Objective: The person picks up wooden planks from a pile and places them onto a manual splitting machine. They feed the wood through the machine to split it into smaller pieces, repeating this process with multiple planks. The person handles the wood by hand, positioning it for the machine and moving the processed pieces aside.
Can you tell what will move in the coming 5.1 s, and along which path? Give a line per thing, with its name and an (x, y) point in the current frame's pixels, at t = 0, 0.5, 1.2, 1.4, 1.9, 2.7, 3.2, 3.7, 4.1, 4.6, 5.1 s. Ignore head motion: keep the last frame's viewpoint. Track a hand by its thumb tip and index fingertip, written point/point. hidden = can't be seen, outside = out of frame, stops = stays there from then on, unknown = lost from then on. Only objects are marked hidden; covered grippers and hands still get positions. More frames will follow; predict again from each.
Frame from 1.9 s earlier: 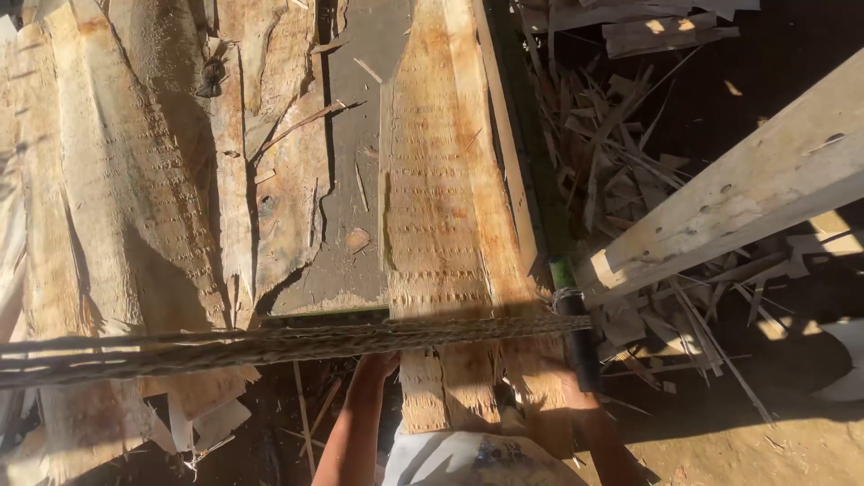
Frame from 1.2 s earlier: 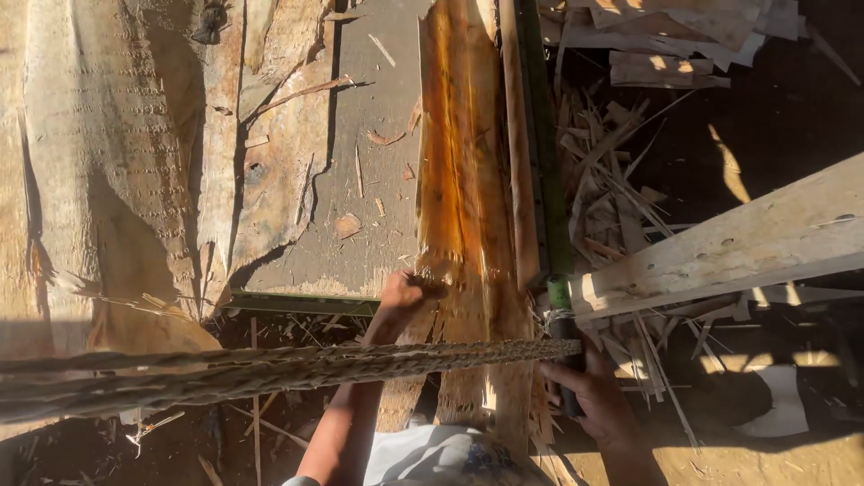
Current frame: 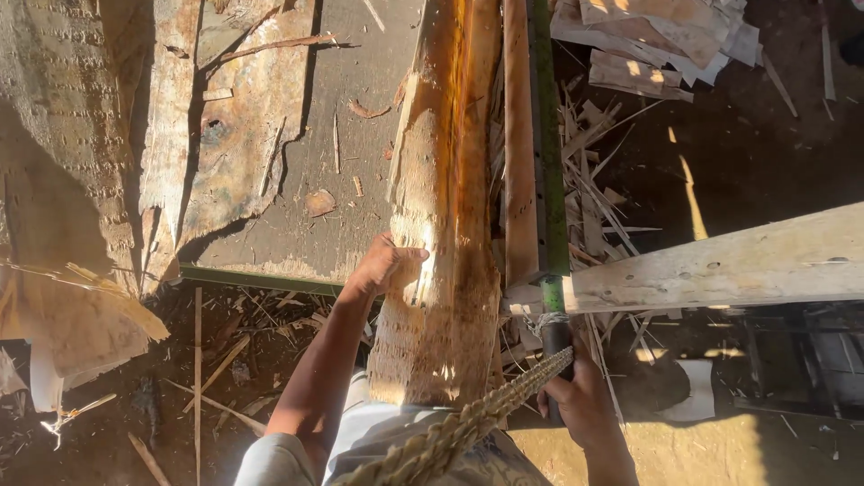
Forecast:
tapered wood veneer sheet: (443, 182) (436, 181) (440, 161) (439, 157) (428, 160) (419, 160) (419, 168) (418, 160) (418, 157) (419, 159) (429, 140)
green cutter blade lever with black handle: (540, 196) (533, 198) (530, 185) (530, 183) (509, 190) (530, 199) (516, 215) (541, 214) (568, 185) stops
left hand: (426, 254)/(418, 242) (412, 251)/(397, 240) (404, 206)/(410, 206) (401, 197)/(400, 194) (392, 210)/(388, 206) (398, 173)/(390, 159) (383, 190)/(367, 161) (454, 239)/(464, 221) (462, 233)/(464, 214) (462, 228)/(467, 213) (469, 225)/(473, 206)
right hand: (539, 371)/(548, 327) (531, 361)/(546, 326) (524, 354)/(548, 326) (520, 349)/(540, 327) (491, 353)/(506, 339) (517, 364)/(531, 340) (497, 375)/(511, 353) (515, 363)/(522, 343) (546, 382)/(527, 365) (557, 386)/(540, 368) (494, 403)/(487, 377)

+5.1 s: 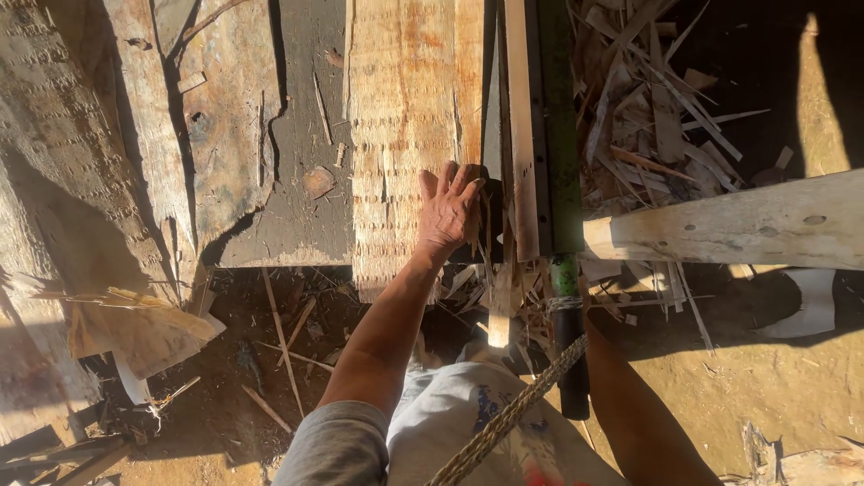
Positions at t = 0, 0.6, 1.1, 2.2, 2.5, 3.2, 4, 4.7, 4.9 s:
tapered wood veneer sheet: (414, 115) (418, 73) (417, 71) (373, 149) (370, 164) (439, 138) (470, 123) (460, 100) (460, 101)
green cutter blade lever with black handle: (551, 169) (551, 169) (551, 169) (551, 169) (551, 169) (551, 169) (551, 169) (528, 161) (515, 183)
narrow veneer offcut strip: (510, 250) (512, 284) (519, 310) hidden hidden hidden hidden hidden hidden
left hand: (478, 204)/(481, 180) (493, 200)/(466, 161) (469, 173)/(462, 164) (341, 201)/(332, 209) (324, 243)/(333, 235) (396, 251)/(390, 229) (413, 248)/(401, 219) (412, 208)/(406, 189) (416, 208)/(411, 185)
right hand: (533, 386)/(527, 355) (492, 352)/(493, 321) (503, 367)/(511, 372) (495, 306)/(438, 306) (436, 320)/(438, 301) (492, 341)/(496, 325) (508, 327)/(514, 307) (568, 330)/(557, 319) (589, 370)/(572, 338)

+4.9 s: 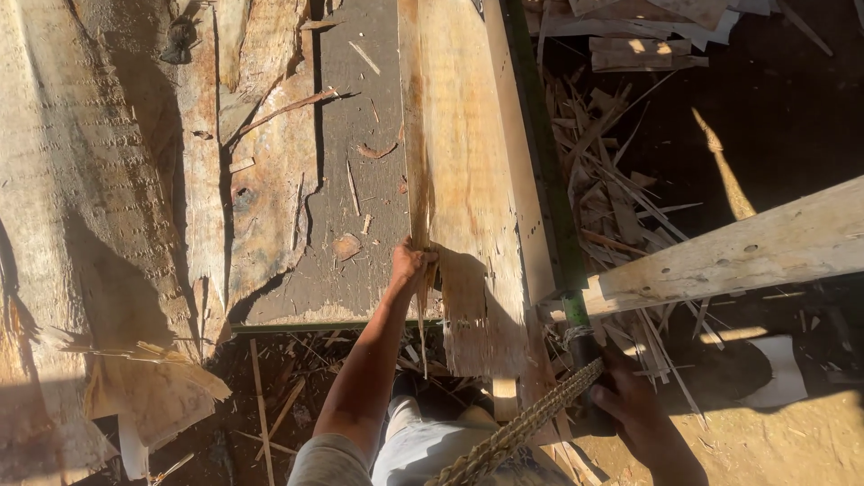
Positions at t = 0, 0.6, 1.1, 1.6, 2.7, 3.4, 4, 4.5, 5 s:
tapered wood veneer sheet: (466, 162) (465, 172) (459, 159) (459, 164) (453, 174) (444, 168) (268, 175) (265, 205) (272, 192)
green cutter blade lever with black handle: (547, 189) (549, 200) (541, 194) (538, 186) (538, 195) (549, 191) (545, 206) stops
left hand: (430, 253)/(424, 233) (437, 247)/(428, 234) (429, 237)/(420, 226) (424, 228)/(416, 223) (422, 186)/(419, 192) (426, 170)/(422, 169) (314, 213)/(316, 215) (356, 250)/(369, 254) (268, 211)/(278, 217)
right hand: (610, 369)/(589, 347) (567, 389)/(578, 355) (579, 386)/(590, 350) (565, 377)/(587, 351) (564, 373)/(566, 356) (563, 380)/(573, 359) stops

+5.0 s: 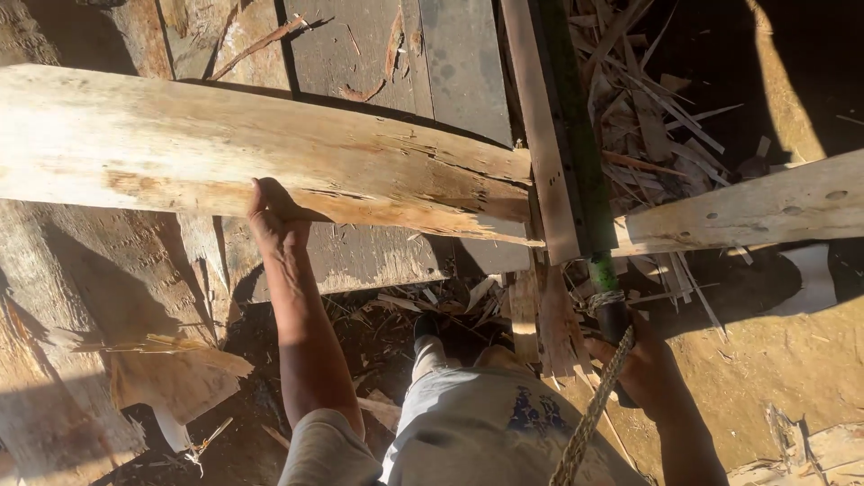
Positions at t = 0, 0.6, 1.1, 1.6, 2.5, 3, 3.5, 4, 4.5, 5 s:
tapered wood veneer sheet: (250, 155) (271, 179) (281, 184) (278, 172) (287, 173) (273, 171) (248, 242) (288, 274) (309, 215) (381, 137)
green cutter blade lever with black handle: (571, 162) (569, 164) (571, 173) (564, 203) (574, 215) (530, 185) (510, 214) (571, 268) stops
left hand: (249, 178)/(262, 183) (322, 200)/(338, 201) (350, 207)/(365, 208) (339, 187)/(342, 193) (343, 187)/(348, 193) (341, 187)/(344, 193) (340, 258)/(347, 259) (336, 297)/(341, 317) (327, 237)/(329, 215) (392, 291)/(397, 286)
right hand: (589, 343)/(598, 324) (592, 345)/(604, 321) (585, 340)/(598, 308) (588, 343)/(602, 314) (623, 338)/(640, 312) (546, 319)/(560, 297) (596, 314)/(596, 305) (529, 318)/(521, 302) (488, 418)/(484, 348) (506, 351)/(499, 353)

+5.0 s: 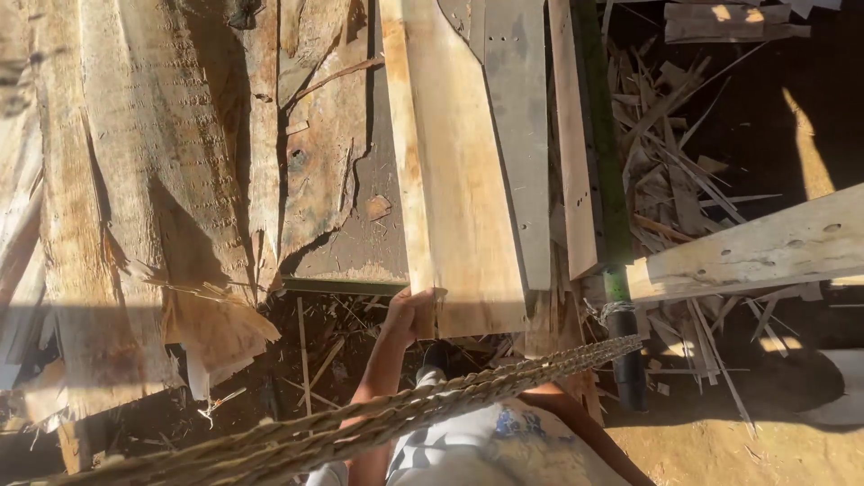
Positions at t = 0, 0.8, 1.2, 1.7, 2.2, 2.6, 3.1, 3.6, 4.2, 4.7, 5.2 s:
tapered wood veneer sheet: (452, 169) (461, 180) (464, 182) (481, 197) (482, 194) (468, 182) (345, 213) (48, 331) hidden hidden hidden
wide split wood veneer sheet: (121, 182) (121, 182) (121, 182) (121, 182) (121, 182) (121, 182) (121, 182) (121, 182) (121, 182) outside outside
left hand: (431, 290)/(435, 289) (427, 293)/(425, 288) (439, 290)/(436, 291) (445, 285)/(436, 284) (445, 282)/(445, 268) (439, 286)/(441, 273) (363, 334)/(358, 319) (121, 427)/(114, 414) outside (51, 392)/(58, 368) (24, 386)/(41, 366)
right hand: (515, 393)/(508, 397) (504, 340)/(501, 330) (507, 336)/(504, 315) (522, 341)/(525, 320) (514, 352)/(513, 328) (511, 357)/(509, 334) (474, 347)/(465, 324) (264, 360)/(259, 332) (111, 346)/(106, 324) (213, 313)/(216, 289) (258, 314)/(281, 289)

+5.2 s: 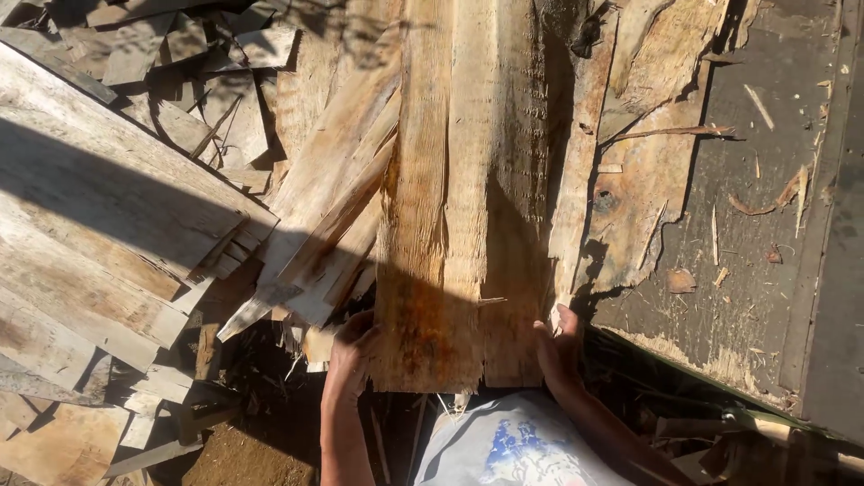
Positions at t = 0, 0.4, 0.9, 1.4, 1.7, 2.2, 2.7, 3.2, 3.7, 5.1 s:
wide split wood veneer sheet: (459, 189) (456, 209) (456, 216) (471, 209) (459, 211) (468, 158) (552, 195) (709, 271) (777, 293) outside
small pale veneer scrap: (562, 283) (558, 291) (657, 340) (643, 358) (643, 358) (643, 358) hidden hidden hidden hidden
left hand: (380, 327)/(381, 312) (394, 338)/(390, 313) (399, 347)/(396, 317) (413, 340)/(408, 313) (410, 339)/(403, 308) (475, 332)/(465, 302) (509, 313)/(494, 285) (609, 350)/(621, 346) (649, 368)/(659, 364) (739, 384)/(745, 376)
right hand: (537, 325)/(561, 307) (539, 324)/(563, 314) (615, 373)/(630, 383) (542, 341)/(559, 315) (505, 337)/(517, 307) (448, 286)/(485, 251) (610, 242)/(607, 239) (843, 352)/(833, 353) (769, 422)/(774, 414) outside

